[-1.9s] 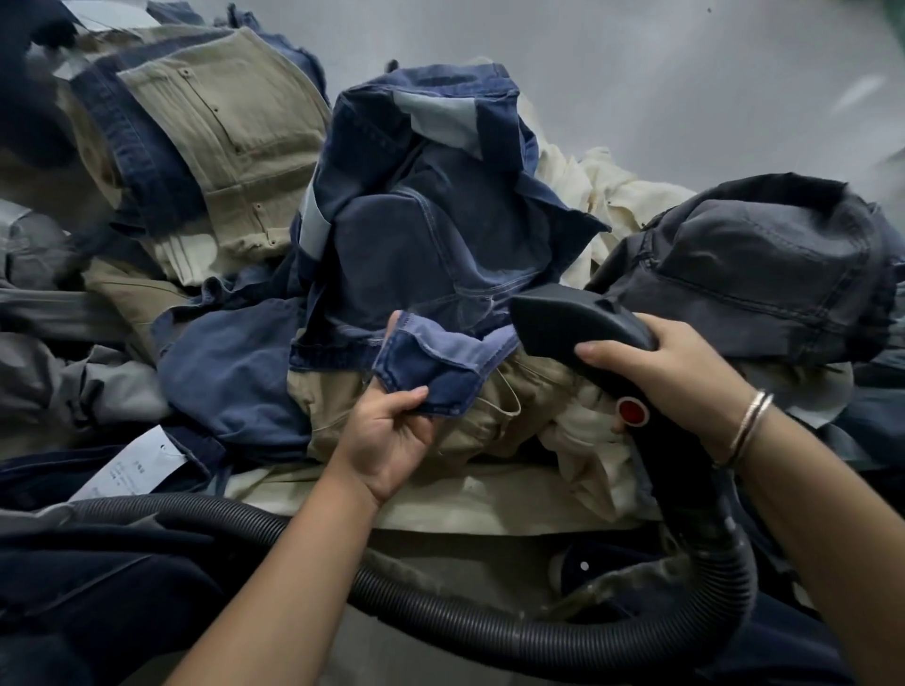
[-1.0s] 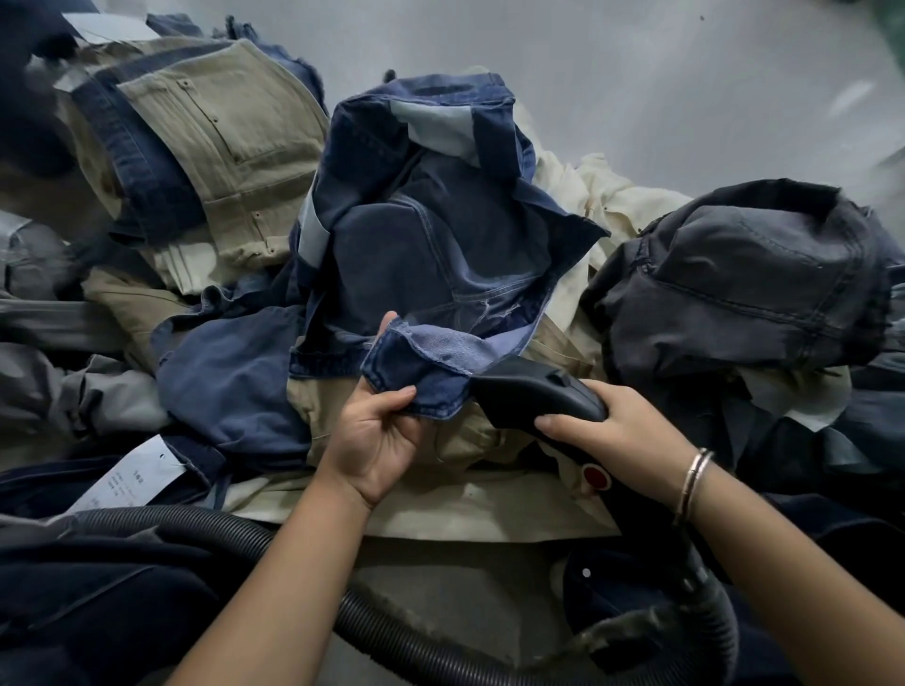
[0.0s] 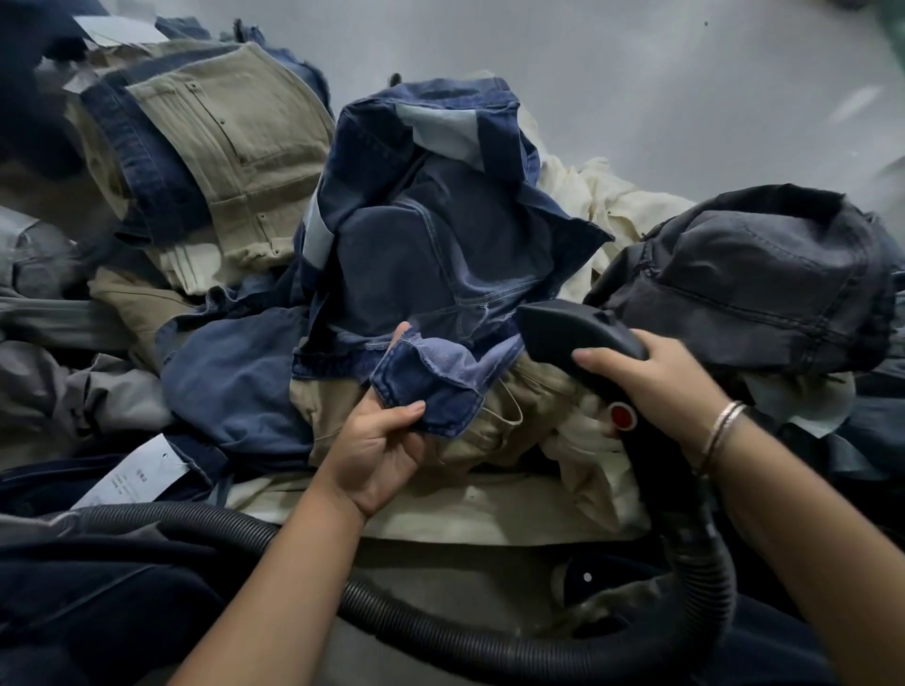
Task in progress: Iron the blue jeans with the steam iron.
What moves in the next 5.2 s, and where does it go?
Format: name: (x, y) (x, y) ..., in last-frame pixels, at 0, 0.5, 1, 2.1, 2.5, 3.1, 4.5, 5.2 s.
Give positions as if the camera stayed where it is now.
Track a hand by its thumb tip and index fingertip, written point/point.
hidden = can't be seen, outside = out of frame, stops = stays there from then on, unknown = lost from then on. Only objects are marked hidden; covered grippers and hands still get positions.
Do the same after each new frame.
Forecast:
blue jeans with pale pocket linings: (431, 248) (427, 252) (428, 250) (424, 265) (423, 268) (421, 255) (428, 276) (421, 280)
black steam iron with hose: (594, 354) (565, 351) (528, 375) (602, 343) (494, 367) (568, 351) (495, 363) (468, 370)
left hand: (426, 407)/(418, 330) (451, 409)/(464, 367) (447, 391)/(466, 367) (410, 404)/(412, 411) (380, 382)/(378, 385) (412, 309)/(423, 296) (432, 288)/(450, 291) (471, 446)/(484, 402)
right hand: (568, 349)/(575, 352) (541, 355)/(553, 354) (512, 389)/(518, 379) (575, 346)/(584, 349) (485, 387)/(501, 368) (556, 367)/(566, 352) (503, 386)/(498, 344) (469, 386)/(458, 340)

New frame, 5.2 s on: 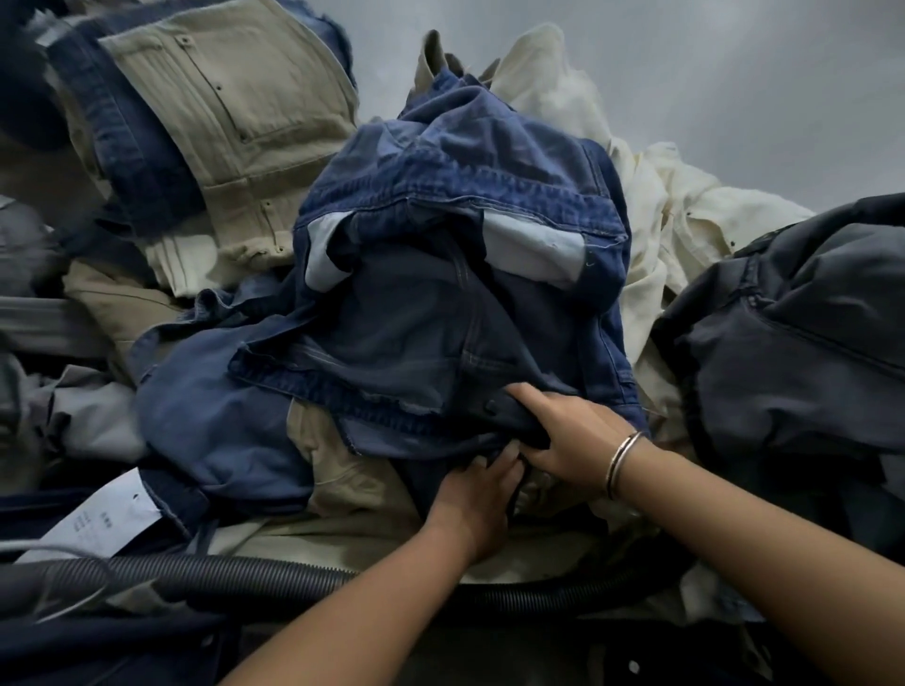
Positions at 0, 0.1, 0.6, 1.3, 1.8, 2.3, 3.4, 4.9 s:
blue jeans with pale pocket linings: (452, 290) (451, 289) (459, 277) (457, 284) (452, 283) (454, 283) (452, 298) (541, 280)
black steam iron with hose: (509, 414) (484, 409) (400, 344) (470, 424) (531, 418) (419, 336) (544, 395) (800, 342)
left hand: (504, 500)/(522, 445) (502, 502)/(520, 455) (518, 509)/(524, 447) (497, 504)/(503, 480) (487, 494)/(517, 433) (485, 474)/(501, 467) (399, 386)/(412, 383) (577, 483)/(627, 427)
right hand: (508, 436)/(497, 375) (488, 435)/(476, 374) (402, 370)/(393, 314) (471, 448)/(460, 387) (527, 448)/(517, 384) (424, 366)/(419, 302) (539, 438)/(545, 370) (755, 447)/(782, 293)

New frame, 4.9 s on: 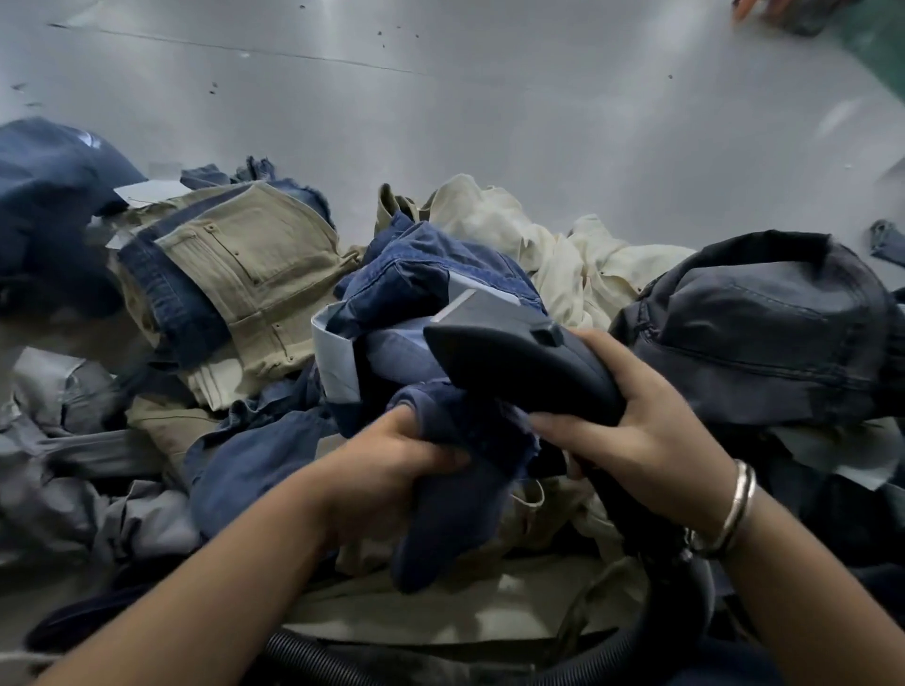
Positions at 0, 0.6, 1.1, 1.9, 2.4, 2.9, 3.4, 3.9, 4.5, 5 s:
blue jeans with pale pocket linings: (431, 361) (438, 360) (445, 372) (410, 361) (425, 377) (430, 371) (433, 382) stops
black steam iron with hose: (537, 371) (582, 421) (613, 369) (558, 394) (596, 415) (559, 425) (613, 378) (589, 448) (552, 370) (563, 428)
left hand: (469, 467)/(496, 432) (447, 442)/(484, 398) (419, 388)/(432, 383) (473, 457)/(488, 442) (434, 418)/(456, 399) (468, 443)/(484, 382) (419, 395)/(463, 383) (462, 445)/(495, 394) (432, 370)/(506, 395) (469, 429)/(496, 392)
right hand: (526, 424)/(529, 349) (586, 484)/(571, 397) (603, 431)/(606, 361) (537, 461)/(545, 375) (596, 491)/(585, 406) (552, 492)/(552, 403) (581, 435)/(599, 367) (575, 526)/(577, 438) (531, 423)/(548, 360) (561, 492)/(560, 411)

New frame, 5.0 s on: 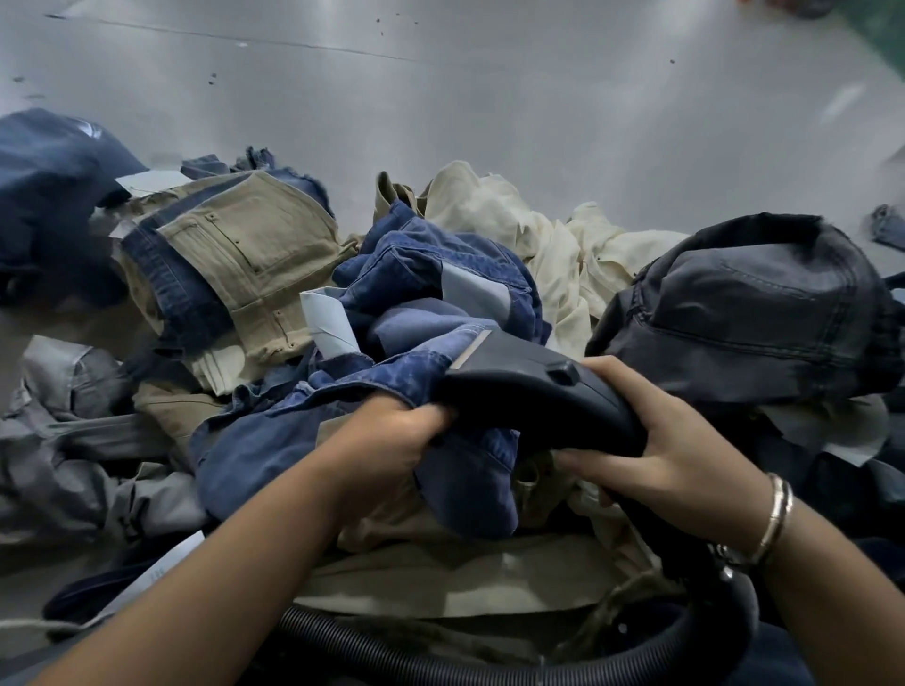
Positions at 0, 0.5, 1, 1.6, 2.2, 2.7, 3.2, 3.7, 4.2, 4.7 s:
blue jeans with pale pocket linings: (431, 354) (433, 360) (419, 345) (424, 363) (427, 352) (422, 350) (432, 353) (438, 362) (430, 364) (440, 370)
black steam iron with hose: (549, 396) (538, 337) (583, 390) (557, 358) (573, 415) (521, 363) (553, 395) (577, 377) (557, 389) (617, 333)
left hand: (460, 401)/(487, 366) (448, 345)/(511, 381) (423, 358)/(454, 345) (461, 376)/(493, 386) (458, 465)/(463, 419) (486, 455)/(488, 416) (461, 429)/(493, 411) (454, 381)/(475, 386) (470, 414)/(495, 424) (452, 399)/(481, 383)
right hand: (547, 458)/(545, 379) (527, 397)/(534, 324) (577, 467)/(576, 378) (541, 418)/(548, 343) (556, 492)/(559, 398) (508, 425)/(514, 350) (541, 462)/(545, 377) (558, 444)/(561, 369) (547, 448)/(548, 382) (586, 369)/(610, 338)

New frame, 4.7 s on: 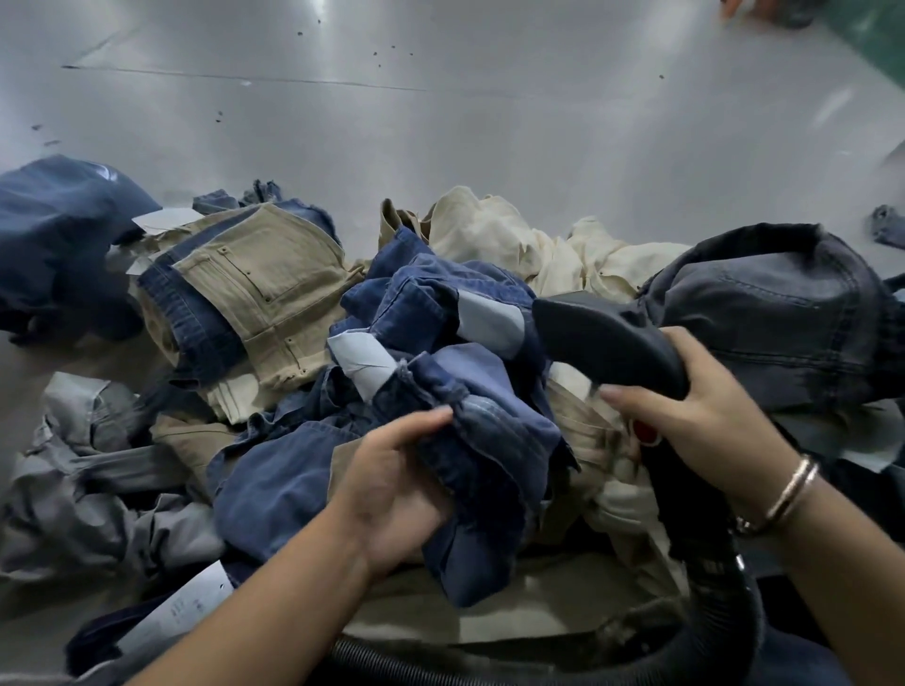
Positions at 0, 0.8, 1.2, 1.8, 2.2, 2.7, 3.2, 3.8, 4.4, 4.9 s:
blue jeans with pale pocket linings: (452, 396) (455, 395) (460, 396) (475, 414) (468, 402) (467, 406) (454, 412) (450, 406) (451, 410) (464, 410)
black steam iron with hose: (622, 354) (578, 426) (572, 367) (555, 421) (615, 367) (576, 395) (588, 343) (542, 364) (535, 372) (604, 364)
left hand: (466, 424)/(493, 406) (446, 424)/(512, 431) (530, 487)/(558, 467) (399, 338)/(384, 332) (486, 361)/(463, 280) (480, 343)/(457, 350) (437, 389)/(423, 413) (433, 387)/(423, 414) (439, 396)/(431, 415) (448, 365)/(447, 349)
right hand: (595, 390)/(616, 359) (559, 481)/(571, 433) (551, 401)/(574, 356) (546, 458)/(560, 417) (597, 391)/(616, 363) (556, 414)/(571, 398) (573, 353)/(589, 345) (534, 380)/(548, 358) (526, 391)/(541, 361) (586, 384)/(602, 361)

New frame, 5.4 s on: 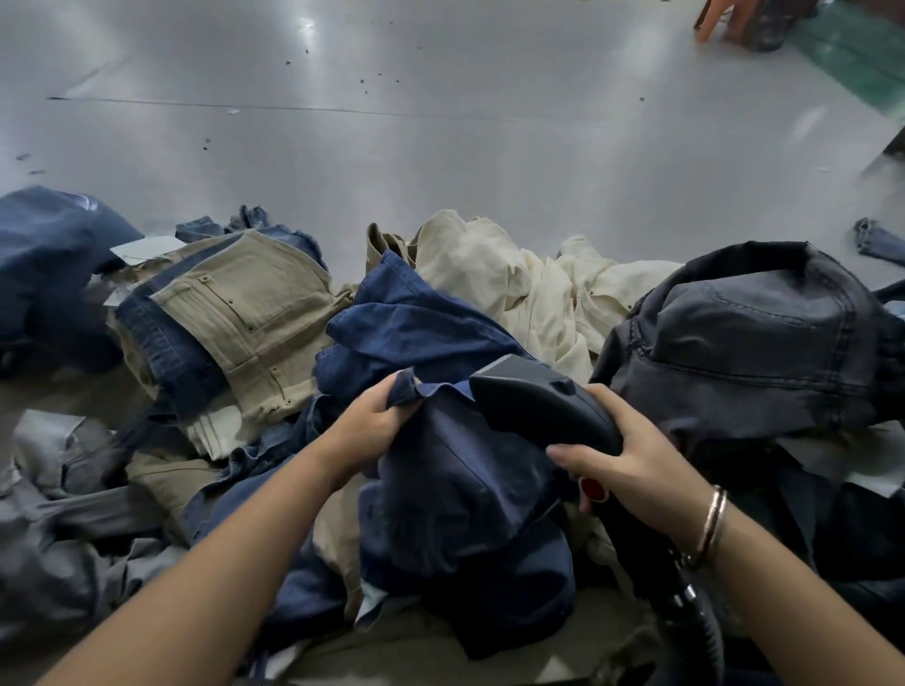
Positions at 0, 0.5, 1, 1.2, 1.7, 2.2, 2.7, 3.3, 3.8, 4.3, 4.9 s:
blue jeans with pale pocket linings: (452, 446) (456, 467) (461, 463) (462, 458) (471, 433) (450, 438) (433, 447) (463, 405) (438, 445) (479, 438) (464, 436)
black steam iron with hose: (552, 410) (569, 416) (566, 428) (570, 402) (646, 363) (545, 463) (510, 417) (736, 387) (608, 450) (840, 358) (641, 412)
left hand: (427, 390)/(433, 398) (472, 450)/(489, 443) (456, 429)/(460, 425) (456, 424)/(484, 412) (497, 273)/(483, 241) (409, 474)/(398, 471) (424, 478)/(426, 477) (374, 193)/(384, 199) (447, 441)/(436, 368) (478, 244)/(476, 256) (527, 465)/(536, 437)
right hand: (542, 450)/(547, 407) (574, 480)/(580, 400) (571, 499)/(556, 412) (575, 474)/(573, 391) (620, 403)/(648, 370) (535, 501)/(549, 459) (498, 441)/(517, 417) (712, 394)/(739, 379) (588, 479)/(604, 442) (854, 395)/(817, 335) (617, 437)/(633, 404)

